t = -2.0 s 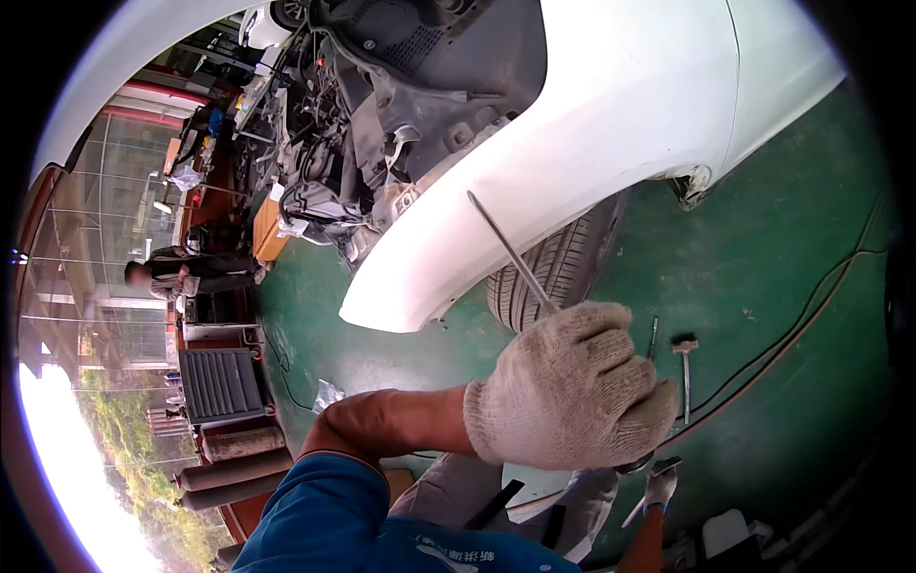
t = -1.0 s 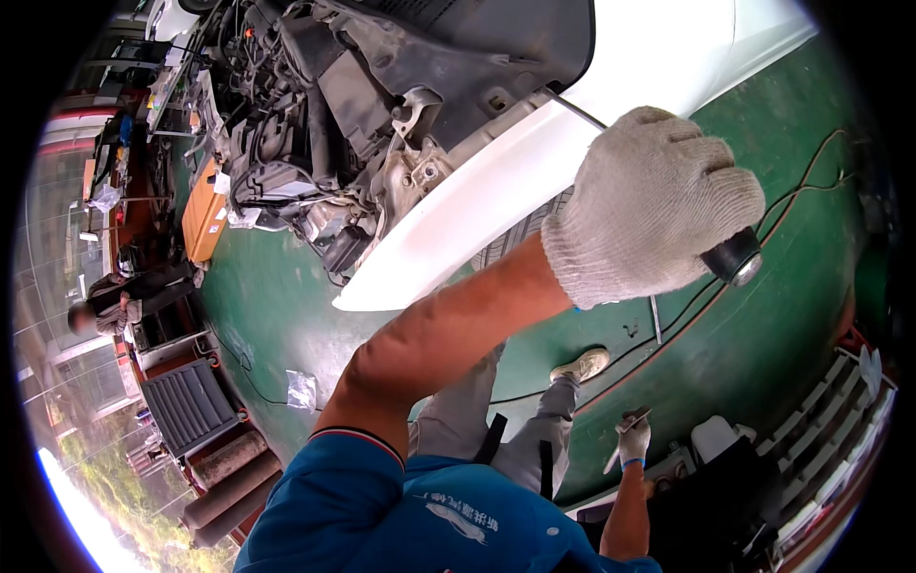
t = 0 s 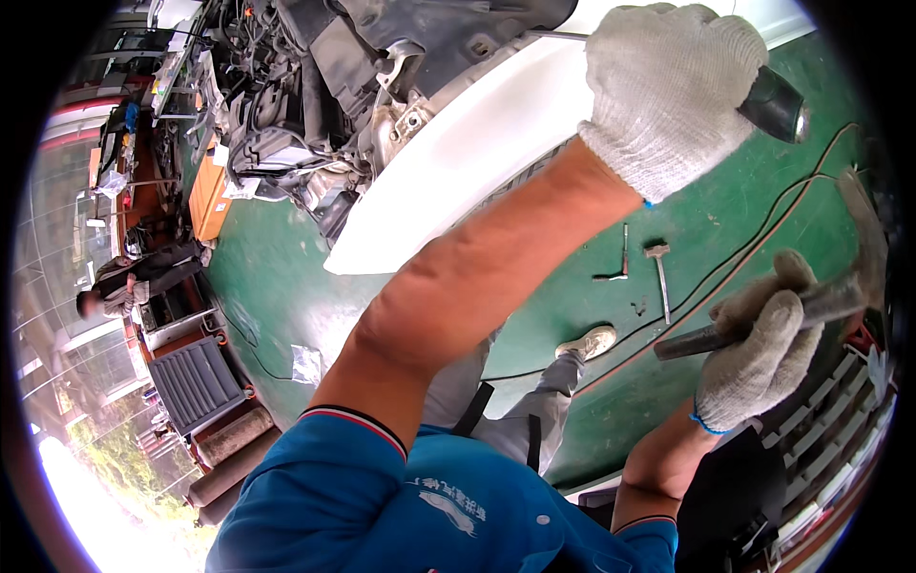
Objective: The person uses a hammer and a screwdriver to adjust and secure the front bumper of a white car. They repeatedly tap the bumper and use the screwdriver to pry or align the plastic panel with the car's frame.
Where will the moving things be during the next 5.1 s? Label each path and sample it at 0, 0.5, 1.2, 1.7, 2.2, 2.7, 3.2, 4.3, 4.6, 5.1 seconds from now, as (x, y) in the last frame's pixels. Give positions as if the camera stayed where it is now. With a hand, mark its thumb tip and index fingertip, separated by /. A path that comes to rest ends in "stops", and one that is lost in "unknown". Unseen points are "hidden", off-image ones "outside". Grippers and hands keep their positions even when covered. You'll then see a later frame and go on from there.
green-handled screwdriver: (667, 66) (668, 63) (664, 70) (662, 71) (659, 81) (659, 80) (653, 96) (667, 75) (671, 80) (673, 62)
large steel pick hammer: (801, 308) (801, 331) (810, 417) (792, 323) (777, 295) (793, 445) (782, 369) (780, 315) (775, 278) (772, 274)
left hand: (739, 74)/(740, 48) (744, 82)/(729, 61) (742, 89)/(731, 72) (732, 100)/(727, 80) (730, 112)/(734, 93) (731, 109)/(734, 93) (715, 131)/(720, 121) (733, 86)/(737, 70) (731, 99)/(742, 81) (728, 67)/(741, 48)
right hand: (795, 300)/(786, 251) (813, 322)/(802, 255) unknown

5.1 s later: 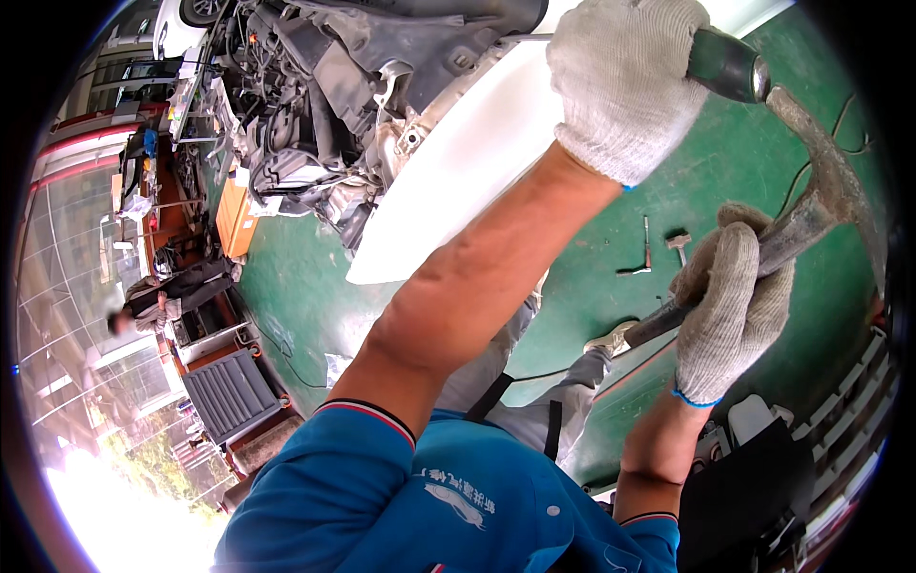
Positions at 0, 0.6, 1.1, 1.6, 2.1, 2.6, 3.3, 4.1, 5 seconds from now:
green-handled screwdriver: (637, 47) (648, 59) (655, 69) (630, 63) (630, 50) (635, 70) (636, 61) (638, 44) (677, 329)
large steel pick hammer: (767, 252) (815, 432) (800, 334) (783, 286) (772, 266) (783, 247) (766, 276) (806, 359) (706, 391)
left hand: (694, 42)/(701, 19) (709, 60)/(714, 36) (721, 78)/(724, 57) (705, 84)/(702, 67) (714, 62)/(705, 47) (704, 83)/(699, 61) (702, 76)/(701, 56) (689, 60)/(691, 46) (491, 131)/(463, 84)
right hand: (738, 228)/(734, 215) (862, 433)/(854, 416) (822, 313)/(796, 267) (774, 274)/(757, 242) (758, 250)/(740, 217) (787, 227)/(760, 192) (732, 263)/(721, 242) (828, 349)/(803, 301) (697, 376)/(697, 375)

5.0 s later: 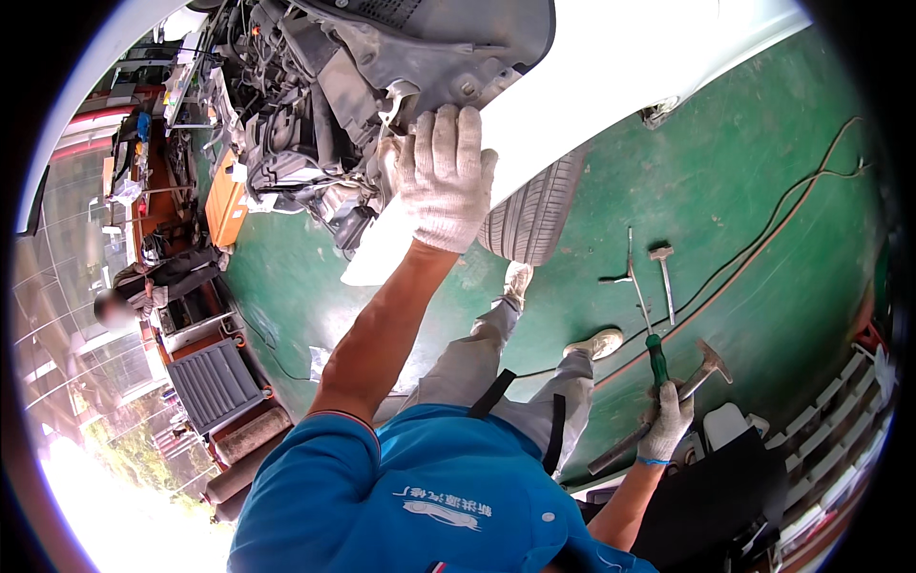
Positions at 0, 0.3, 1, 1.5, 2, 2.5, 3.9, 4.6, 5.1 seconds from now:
green-handled screwdriver: (653, 341) (636, 328) (628, 334) (617, 334) (623, 354) (615, 349) (613, 357) (613, 367) (608, 370)
large steel pick hammer: (677, 400) (665, 383) (664, 381) (645, 384) (652, 402) (645, 397) stops
left hand: (491, 152)/(470, 109) (490, 152)/(474, 105) (458, 178)/(412, 169) (457, 180)/(414, 178) (457, 179)/(415, 181) (460, 178)/(416, 174) (464, 173)/(422, 174) (466, 172)/(428, 165) (473, 167)/(414, 130)
right hand: (669, 386)/(669, 384) (658, 367)/(658, 369) (652, 366)/(653, 368) (638, 364)/(639, 367) (643, 384)/(643, 387) (636, 378)/(636, 380) (630, 384)/(633, 386) (632, 391)/(634, 394) (626, 393)/(629, 398)

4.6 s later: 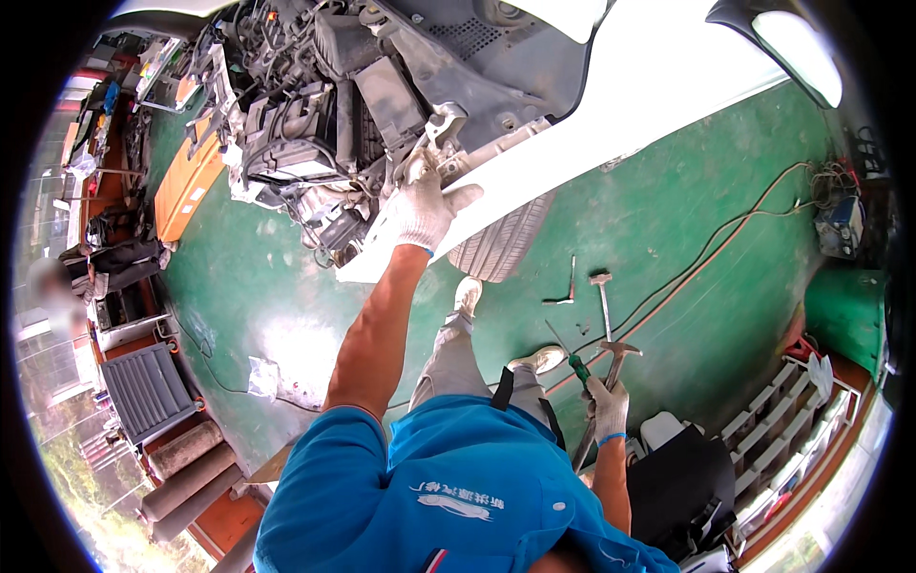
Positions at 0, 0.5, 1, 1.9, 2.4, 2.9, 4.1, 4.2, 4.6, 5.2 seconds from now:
green-handled screwdriver: (575, 362) (572, 365) (567, 356) (566, 356) (576, 370) (571, 372) (578, 356) (578, 356) (579, 371) (599, 374)
large steel pick hammer: (607, 390) (605, 389) (600, 381) (591, 389) (594, 402) (601, 398) (606, 381) (607, 382) (603, 396) (620, 404)
left hand: (478, 189)/(437, 178) (486, 185)/(439, 146) (496, 185)/(480, 141) (479, 177)/(460, 133) (477, 178)/(457, 129) (476, 194)/(431, 164) (473, 183)/(424, 146) (473, 186)/(423, 148) (479, 182)/(421, 143) (479, 180)/(445, 137)
right hand: (594, 380)/(594, 385) (589, 382)/(591, 387) (585, 373)/(588, 381) (581, 374)/(583, 382) (589, 385)/(587, 392) (588, 388)/(588, 394) (590, 373)/(593, 381) (591, 375)/(593, 382) (591, 386)/(590, 394) (607, 395)/(608, 400)

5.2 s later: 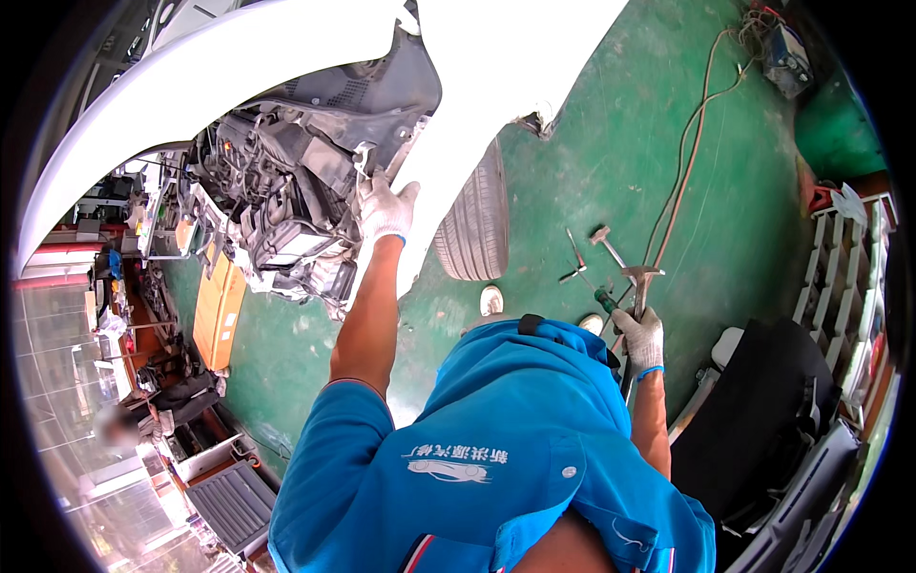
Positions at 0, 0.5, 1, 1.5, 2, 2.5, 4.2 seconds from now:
green-handled screwdriver: (601, 297) (612, 296) (534, 187) (466, 130) (456, 115) (464, 115) (470, 126)
large steel pick hammer: (637, 315) (654, 317) (608, 216) (523, 131) (488, 105) (496, 101) (565, 192)
left hand: (415, 188)/(377, 171) (406, 186)/(370, 173) (416, 190)/(375, 178) (419, 190)/(375, 177) (420, 190)/(377, 177) (467, 151)/(431, 106) (496, 124)/(494, 113)
right hand: (617, 311)/(625, 318) (635, 314)/(642, 317) (573, 222)/(592, 219) (487, 151)/(519, 143) (483, 132)/(500, 111) (482, 131)/(502, 109) (541, 199)/(539, 198)

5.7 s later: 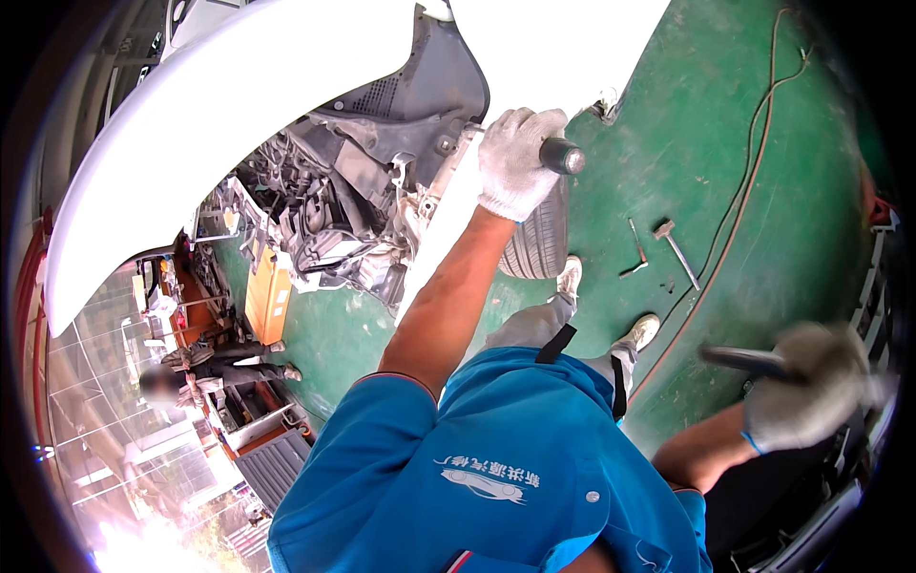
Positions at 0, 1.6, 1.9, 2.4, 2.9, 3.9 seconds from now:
green-handled screwdriver: (525, 145) (646, 297) (644, 296) (643, 295) (658, 313) (686, 354)
large steel pick hammer: (816, 375) (690, 333) (685, 328) (687, 323) (699, 336) (717, 371)
left hand: (558, 142)/(559, 129) (447, 228)/(402, 210) (460, 213)/(413, 200) (461, 212)/(417, 197) stops
right hand: (835, 360)/(807, 366) (670, 332)/(671, 325) (667, 326)/(667, 322) (667, 319)/(667, 315) (680, 331)/(681, 329) (702, 364)/(702, 367)

